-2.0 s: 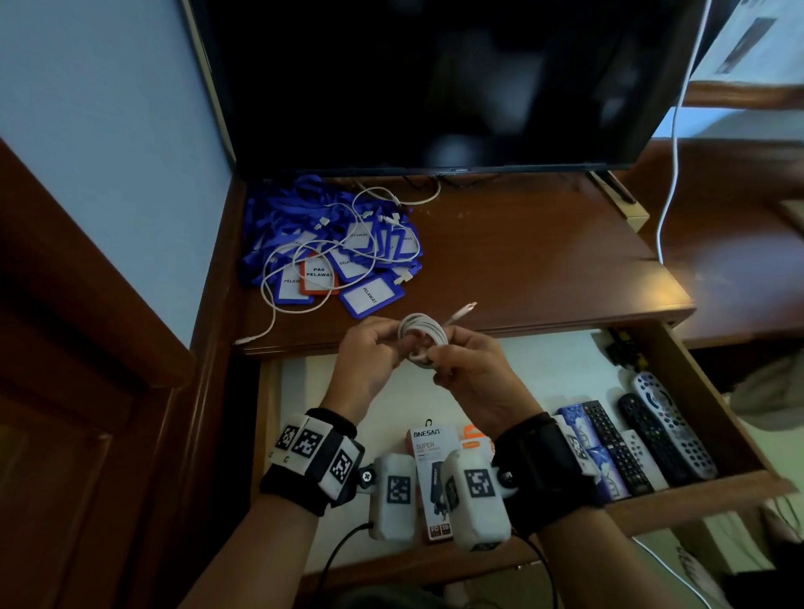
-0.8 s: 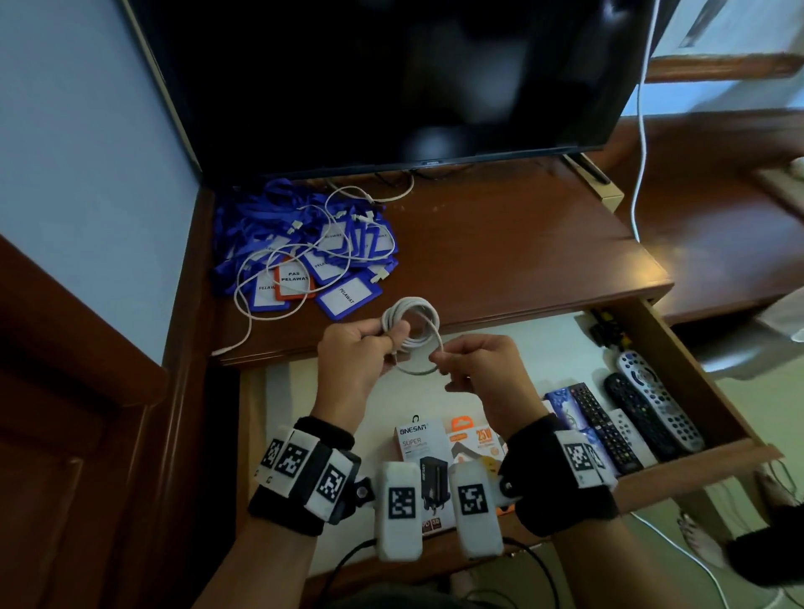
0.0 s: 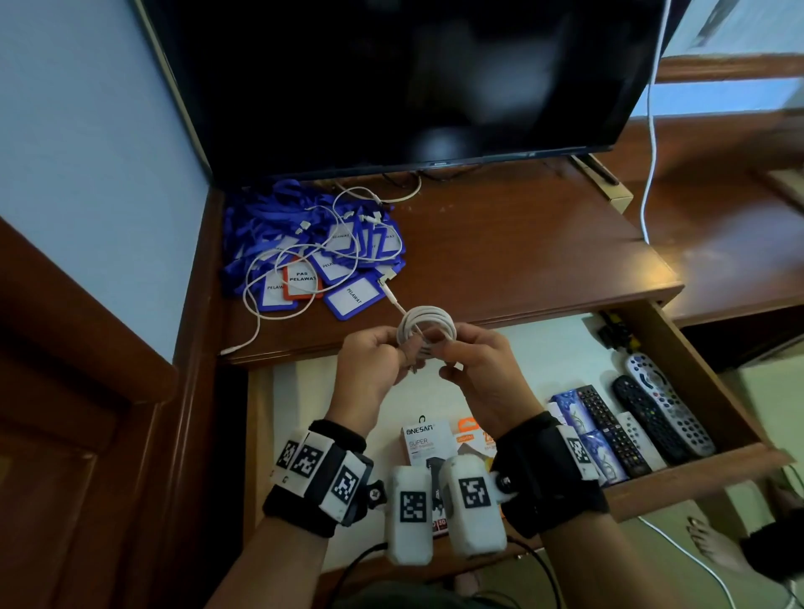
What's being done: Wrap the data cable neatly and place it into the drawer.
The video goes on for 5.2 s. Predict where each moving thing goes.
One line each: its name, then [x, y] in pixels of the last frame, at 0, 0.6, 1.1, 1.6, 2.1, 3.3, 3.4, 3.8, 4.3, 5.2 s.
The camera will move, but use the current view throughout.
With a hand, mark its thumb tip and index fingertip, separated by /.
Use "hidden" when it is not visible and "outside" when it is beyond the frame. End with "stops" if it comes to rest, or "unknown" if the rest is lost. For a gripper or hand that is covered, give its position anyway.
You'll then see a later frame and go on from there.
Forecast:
white data cable: [426, 328] [431, 341] [450, 347] [456, 343] [505, 344] [310, 471] hidden hidden hidden [341, 556]
white data cable: [283, 276] [283, 276] [283, 276] [283, 276] [283, 276] [283, 276] [283, 276] [283, 276] [290, 274] [402, 290]
left hand: [421, 337]/[425, 338] [411, 347]/[418, 339] [425, 347]/[437, 335] [426, 348]/[430, 331] [461, 332]/[463, 324] [318, 489]/[299, 488] [305, 500]/[295, 493] [308, 497]/[300, 498] [320, 525]/[305, 517] [403, 309]/[374, 266]
right hand: [428, 350]/[421, 339] [426, 385]/[410, 361] [446, 343]/[432, 354] [456, 335]/[441, 350] [468, 345]/[464, 359] [328, 348]/[331, 352] [302, 344]/[304, 331] [279, 344]/[276, 317] [310, 294]/[316, 305] [425, 315]/[429, 312]

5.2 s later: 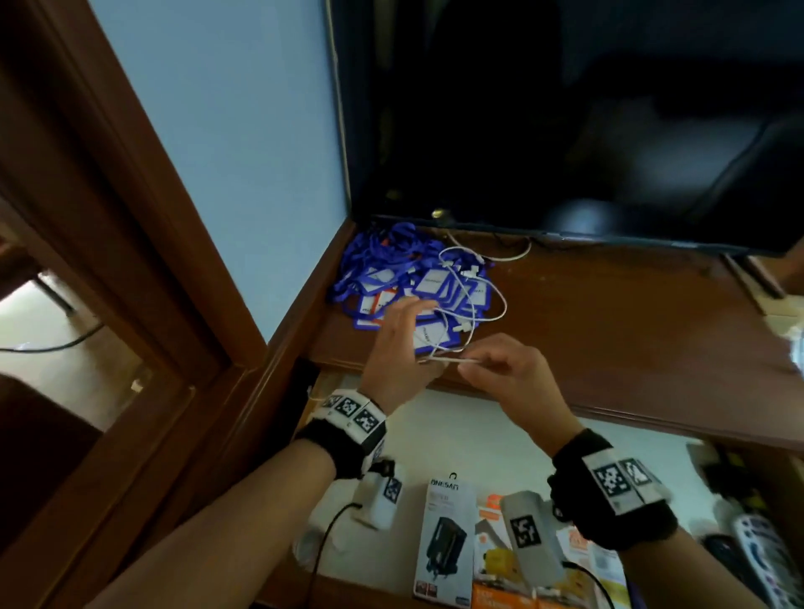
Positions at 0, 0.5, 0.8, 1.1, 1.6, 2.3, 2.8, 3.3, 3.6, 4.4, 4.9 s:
white data cable: [455, 342] [571, 262] [612, 262] [561, 325] [514, 302] [568, 310] [575, 291] [547, 266] [521, 240] [483, 275] [481, 279]
left hand: [449, 359]/[435, 313] [406, 287]/[400, 302] [396, 252]/[392, 264] [455, 204]/[471, 222] [431, 147]/[456, 168] [543, 248]/[564, 289] [528, 236]/[529, 272] [514, 228]/[520, 258] [485, 232]/[493, 263] [485, 226]/[458, 256] [461, 244]/[455, 277]
right hand: [461, 369]/[465, 367] [614, 264]/[615, 264] [763, 260]/[763, 265] [686, 301]/[687, 315] [609, 324]/[615, 331] [635, 227]/[630, 250] [604, 212]/[597, 232] [576, 211]/[573, 233] [633, 191]/[625, 212] [493, 270]/[480, 264] [534, 249]/[504, 259]

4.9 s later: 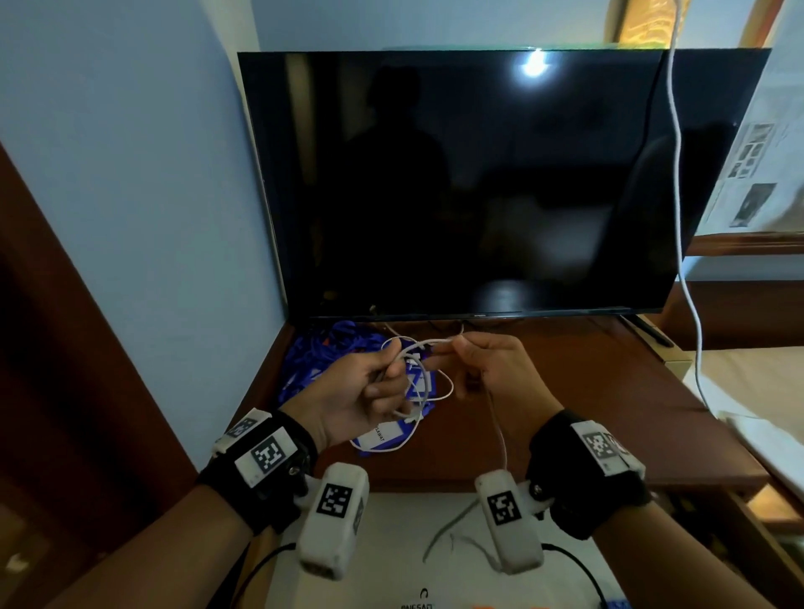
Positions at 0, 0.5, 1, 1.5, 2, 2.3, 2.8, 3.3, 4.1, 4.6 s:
white data cable: [421, 370] [425, 373] [385, 288] [364, 288] [435, 352] [436, 354] [371, 302] [398, 351] [401, 347] [412, 383]
left hand: [396, 344]/[394, 377] [401, 340]/[406, 374] [321, 273]/[325, 291] [318, 262]/[338, 270] [419, 327]/[438, 361] [415, 319]/[430, 355] [339, 275]/[331, 307] [384, 303]/[404, 330] [372, 315]/[384, 341] [395, 326]/[408, 353]
right hand: [460, 339]/[436, 351] [445, 343]/[427, 365] [476, 361]/[480, 372] [435, 387]/[440, 403] [469, 320]/[456, 348] [473, 324]/[461, 350] [486, 374]/[492, 379] [429, 391]/[430, 414] [496, 387]/[494, 393] [450, 415]/[451, 437]

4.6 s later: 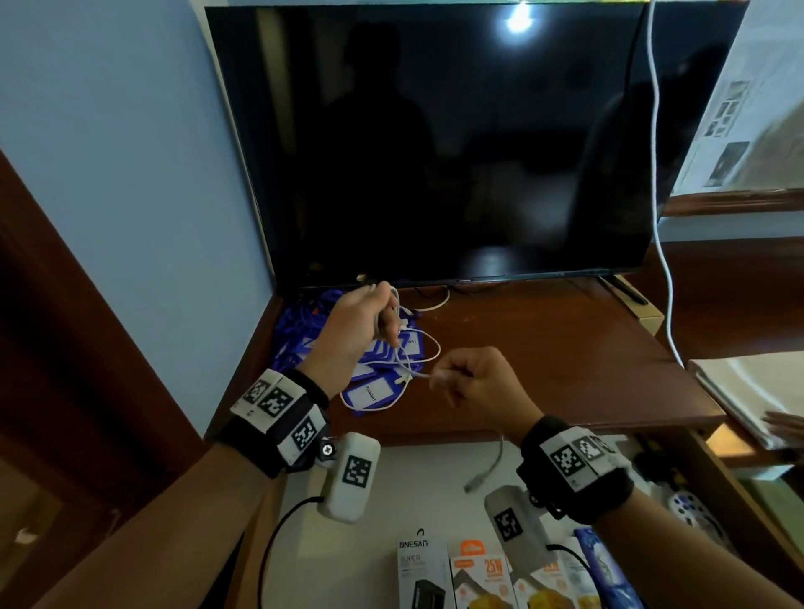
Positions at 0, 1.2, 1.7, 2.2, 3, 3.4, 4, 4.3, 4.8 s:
white data cable: [400, 339] [440, 367] [434, 410] [422, 397] [417, 422] [397, 418] [396, 426] [400, 419] [426, 425]
left hand: [381, 286]/[394, 311] [431, 358]/[436, 339] [429, 402]/[434, 384] [414, 386]/[410, 367] [402, 415]/[402, 399] [387, 409]/[382, 390] [380, 416]/[375, 397] [386, 408]/[379, 394] [412, 426]/[409, 417]
right hand: [436, 368]/[437, 387] [453, 350]/[456, 371] [464, 378]/[466, 380] [443, 386]/[430, 392] [422, 426]/[431, 404] [430, 432]/[436, 437] [436, 424]/[441, 442] [435, 432]/[441, 446] [435, 432]/[443, 442]

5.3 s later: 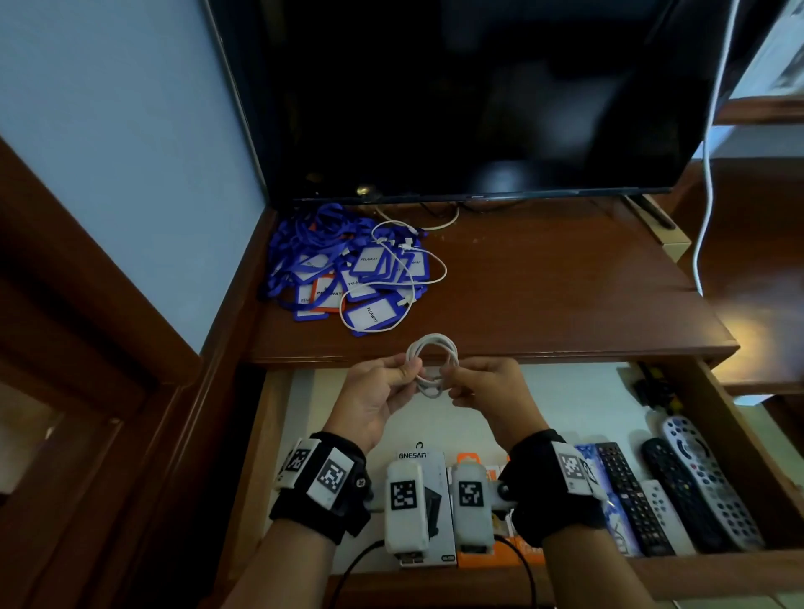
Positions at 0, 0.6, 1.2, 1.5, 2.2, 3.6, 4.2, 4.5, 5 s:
white data cable: [432, 364] [439, 367] [461, 355] [491, 348] [506, 331] [289, 447] [285, 480] [284, 497] [284, 497]
white data cable: [400, 276] [400, 276] [400, 276] [400, 276] [400, 276] [401, 278] [399, 285] [418, 283] [502, 259]
left hand: [420, 363]/[419, 358] [424, 357]/[432, 349] [455, 365]/[453, 348] [456, 348]/[448, 342] [453, 363]/[458, 350] [297, 458]/[298, 456] [328, 414]/[328, 393] [377, 304]/[380, 263] [419, 250]/[425, 257]
right hand: [441, 369]/[442, 373] [449, 391]/[438, 378] [472, 360]/[470, 365] [486, 352]/[485, 362] [493, 350]/[485, 357] [389, 351]/[395, 342] [407, 343]/[408, 340] [443, 306]/[430, 302] [578, 279]/[569, 272]

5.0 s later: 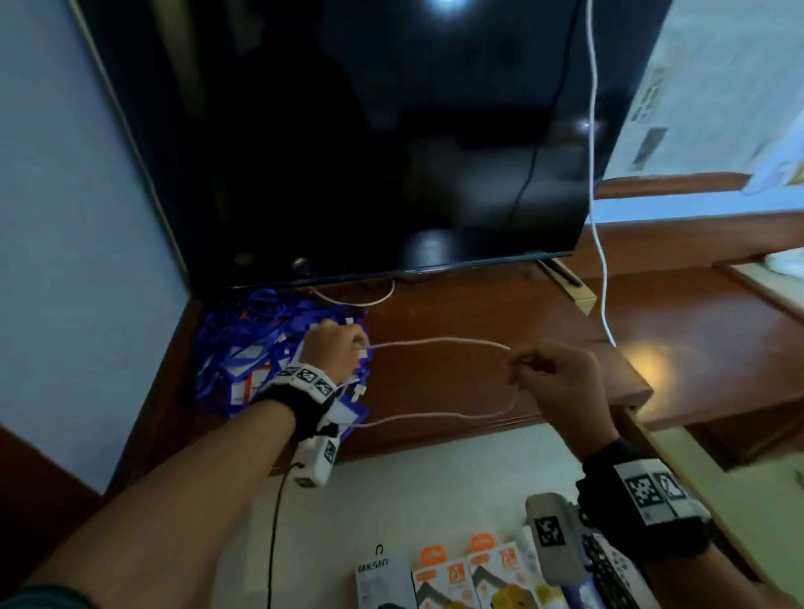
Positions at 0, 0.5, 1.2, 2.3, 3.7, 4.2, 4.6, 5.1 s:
white data cable: [440, 340] [478, 319] [482, 352] [392, 350] [336, 382] [346, 410] [370, 410] [339, 391]
left hand: [359, 338]/[365, 344] [347, 285]/[342, 299] [347, 292]/[353, 319] [292, 299]/[315, 323] [271, 368]/[261, 401] [307, 341]/[342, 359] [369, 369]/[393, 398] [311, 359]/[323, 392]
right hand: [511, 365]/[502, 362] [628, 353]/[625, 344] [614, 365]/[610, 356] [448, 389]/[461, 392] [427, 406]/[443, 406] [374, 460]/[385, 474] [380, 394]/[382, 412] [415, 432]/[421, 432]

